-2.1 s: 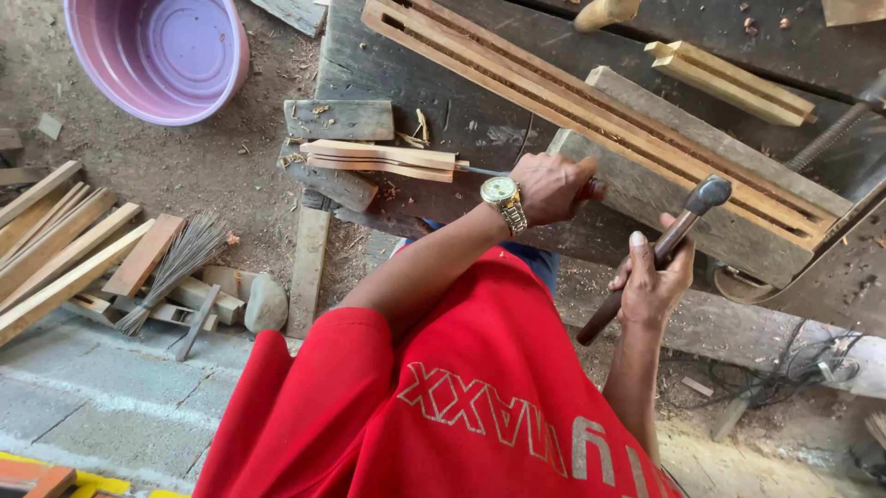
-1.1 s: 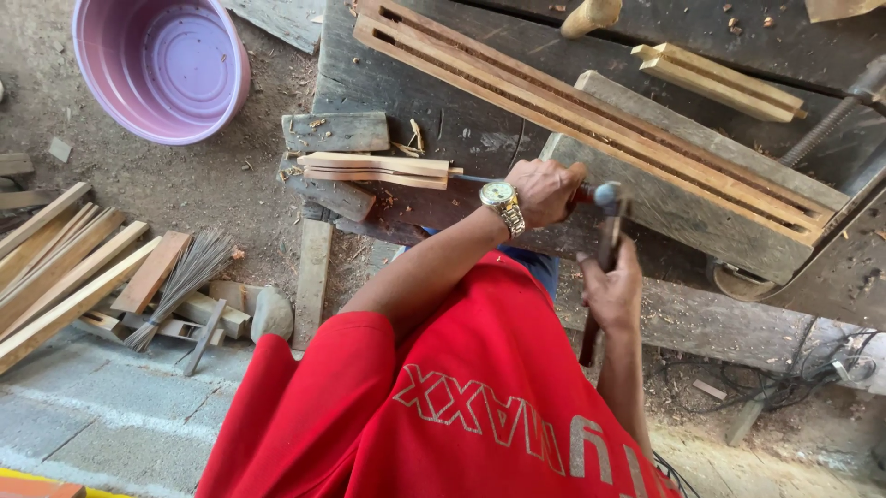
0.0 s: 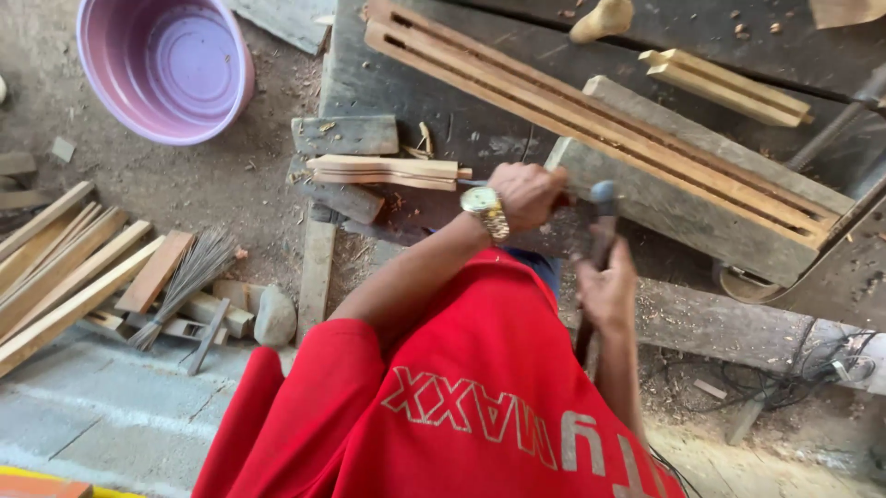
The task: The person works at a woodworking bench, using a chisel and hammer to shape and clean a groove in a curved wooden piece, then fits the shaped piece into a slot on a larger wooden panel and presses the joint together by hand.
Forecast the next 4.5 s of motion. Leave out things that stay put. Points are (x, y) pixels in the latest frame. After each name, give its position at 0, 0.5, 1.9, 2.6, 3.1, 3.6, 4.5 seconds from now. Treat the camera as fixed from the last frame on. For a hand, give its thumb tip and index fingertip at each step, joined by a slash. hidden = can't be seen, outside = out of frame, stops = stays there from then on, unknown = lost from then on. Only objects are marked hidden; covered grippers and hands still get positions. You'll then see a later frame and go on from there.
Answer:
claw hammer with dark handle: (601, 255) (634, 267) (608, 262) (608, 257) stops
chisel with wooden handle: (512, 190) (400, 209) (361, 246) (361, 244) (378, 219) (307, 238) (325, 209)
curved grooved wooden piece: (386, 173) (386, 173) (303, 148) (453, 198) (453, 199) (391, 202) (391, 205)
left hand: (570, 196)/(554, 184) (466, 195)/(458, 183) (307, 192)/(319, 166) (423, 224)/(412, 217) (432, 207)/(433, 203) (350, 216)/(360, 202) (352, 198)/(321, 206)
right hand: (576, 256)/(594, 227) (606, 267)/(629, 243) (581, 273)/(598, 246) (582, 269)/(596, 250) (577, 274)/(591, 261) stops

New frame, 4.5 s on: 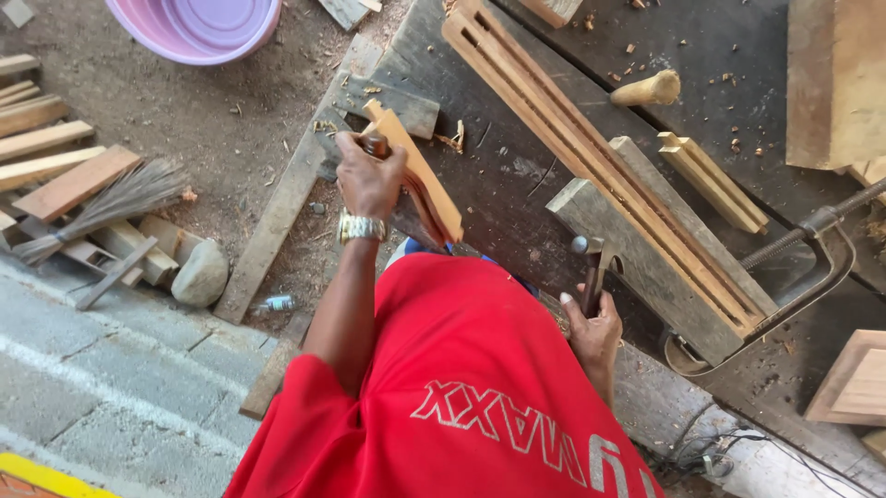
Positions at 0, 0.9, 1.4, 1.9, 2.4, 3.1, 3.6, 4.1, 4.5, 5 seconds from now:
claw hammer with dark handle: (591, 290) (598, 298) (585, 311) (590, 345) (598, 348) (622, 357) (595, 327) (588, 324) (568, 314) (614, 346)
chisel with wooden handle: (363, 144) (410, 171) (503, 252) (555, 247) (553, 243) (554, 238) (551, 236) (549, 237) (542, 233) (541, 243)
curved grooved wooden piece: (414, 173) (427, 156) (417, 154) stops
left hand: (394, 145)/(358, 139) (470, 193)/(471, 187) (553, 293)/(559, 272) (585, 300)/(592, 284) (587, 285)/(590, 273) (593, 276)/(595, 260) (591, 270)/(592, 258) (593, 268)/(588, 255) (592, 267)/(583, 252) (583, 281)/(580, 265)
right hand: (567, 295)/(580, 287) (571, 305)/(584, 299) (562, 312)/(573, 312) (571, 335)/(580, 341) (581, 339)/(589, 343) (606, 338)/(613, 340) (575, 320)/(586, 311) (571, 318)/(580, 308) (569, 324)/(561, 323) (591, 338)/(598, 325)

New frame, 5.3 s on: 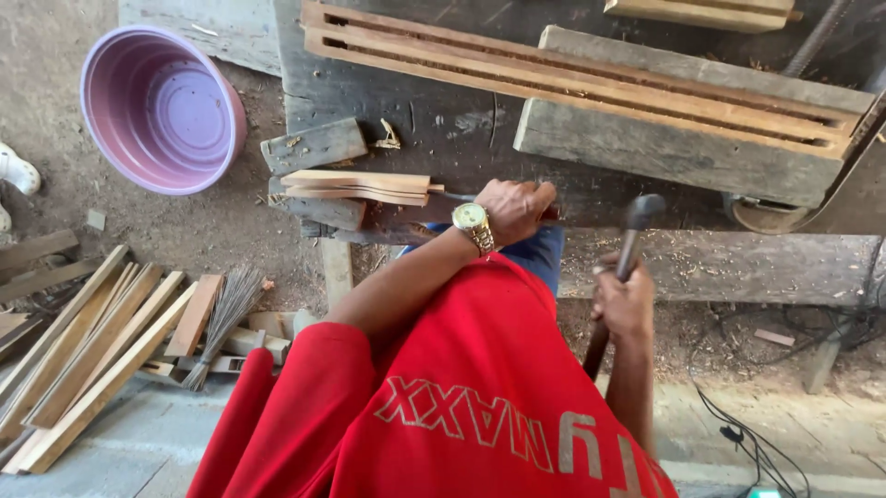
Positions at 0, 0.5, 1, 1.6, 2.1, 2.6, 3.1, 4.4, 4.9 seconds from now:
claw hammer with dark handle: (623, 268) (573, 251) (561, 249) (566, 255) (562, 251) (577, 270) (595, 279) (561, 273) (571, 276)
chisel with wooden handle: (498, 203) (415, 236) (255, 226) (319, 230) (143, 176) (463, 272) (469, 227) (474, 216) (476, 213)
thin wood sliver: hidden (364, 199) (346, 199) (329, 199) (180, 138) hidden hidden hidden hidden
left hand: (549, 210)/(540, 197) (471, 243)/(455, 243) (276, 186)/(276, 198) (376, 225)/(375, 212) (199, 147)/(179, 141) (528, 300)/(509, 284) (534, 254)/(524, 246) (537, 239)/(532, 227) (537, 238)/(534, 224)
right hand: (596, 269)/(600, 257) (550, 260)/(559, 252) (538, 257)/(552, 250) (543, 262)/(557, 253) (540, 262)/(556, 251) (562, 285)/(575, 275) (570, 286)/(589, 301) (541, 278)/(547, 285) (551, 285)/(559, 296)

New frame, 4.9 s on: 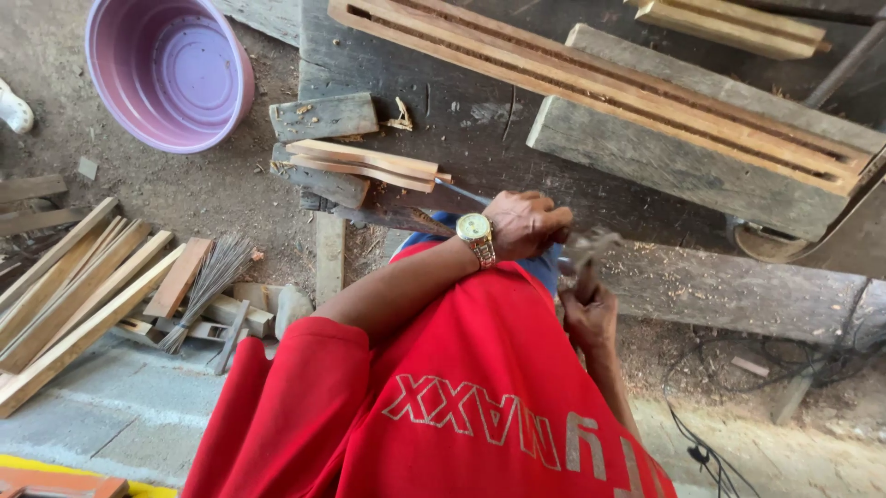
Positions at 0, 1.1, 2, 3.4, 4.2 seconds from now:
claw hammer with dark handle: (586, 281) (571, 269) (596, 269) (563, 258) (588, 260)
chisel with wooden handle: (501, 206) (500, 201) (492, 199) (482, 198) (462, 193)
left hand: (560, 238)/(559, 223) (559, 224)/(552, 215) (546, 218)/(541, 207) (536, 218)/(533, 208) (515, 215)/(506, 205)
right hand: (564, 288)/(571, 300) (556, 278)/(560, 278) (570, 266)/(571, 283) (546, 265)/(556, 270) (567, 279)/(584, 243)

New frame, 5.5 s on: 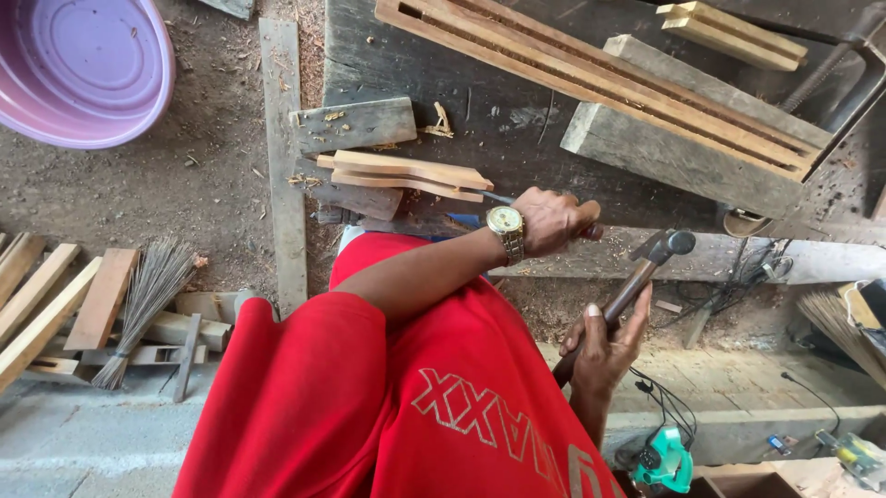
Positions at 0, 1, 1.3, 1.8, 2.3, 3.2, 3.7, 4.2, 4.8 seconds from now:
claw hammer with dark handle: (626, 295) (590, 286) (627, 288) (591, 283) (622, 288) (610, 286) (587, 284) (604, 272) (617, 281)
chisel with wooden handle: (529, 208) (521, 205) (523, 203) (517, 200) (522, 199) (523, 203) (516, 203) (489, 221) (517, 217)
left hand: (586, 235)/(586, 219) (585, 223)/(577, 212) (590, 226)/(578, 214) (577, 222)/(576, 214) (584, 214)/(573, 204) (590, 218)/(586, 214) (577, 227)/(571, 219) (537, 259)/(542, 242) (588, 256)/(582, 241)
right hand: (591, 309)/(650, 281) (565, 306)/(610, 262) (591, 301)/(652, 274) (570, 306)/(611, 262) (597, 302)/(651, 266) (581, 301)/(630, 269) (566, 304)/(608, 263) (577, 287)/(627, 253) (590, 295)/(642, 266)

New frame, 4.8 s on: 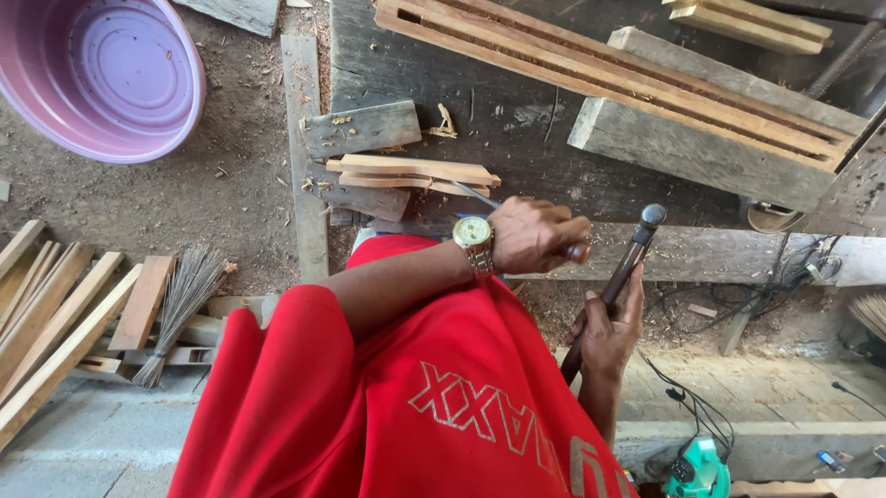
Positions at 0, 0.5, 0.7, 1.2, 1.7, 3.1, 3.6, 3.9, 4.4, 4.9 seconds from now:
claw hammer with dark handle: (617, 281) (627, 281) (625, 278) (669, 293) (625, 278) (590, 275) (622, 277) (630, 280) (588, 267) (585, 266)
chisel with wooden handle: (514, 216) (517, 203) (518, 200) (519, 198) (519, 196) (483, 207) (515, 187) (513, 191) (481, 195) (407, 187)
left hand: (584, 253)/(578, 239) (581, 223)/(570, 208) (583, 218)/(569, 205) (582, 216)/(573, 205) (577, 211)/(574, 202) (542, 228)/(525, 217) (577, 197)/(562, 184) (575, 200)/(564, 186) (544, 217)/(531, 203) (453, 170)/(438, 178)
right hand: (590, 295)/(643, 266) (597, 293)/(650, 263) (598, 292)/(647, 261) (638, 296)/(695, 275) (598, 291)/(647, 260) (573, 291)/(611, 253) (594, 284)/(650, 259) (609, 283)/(664, 250) (568, 283)/(608, 243) (564, 287)/(608, 247)

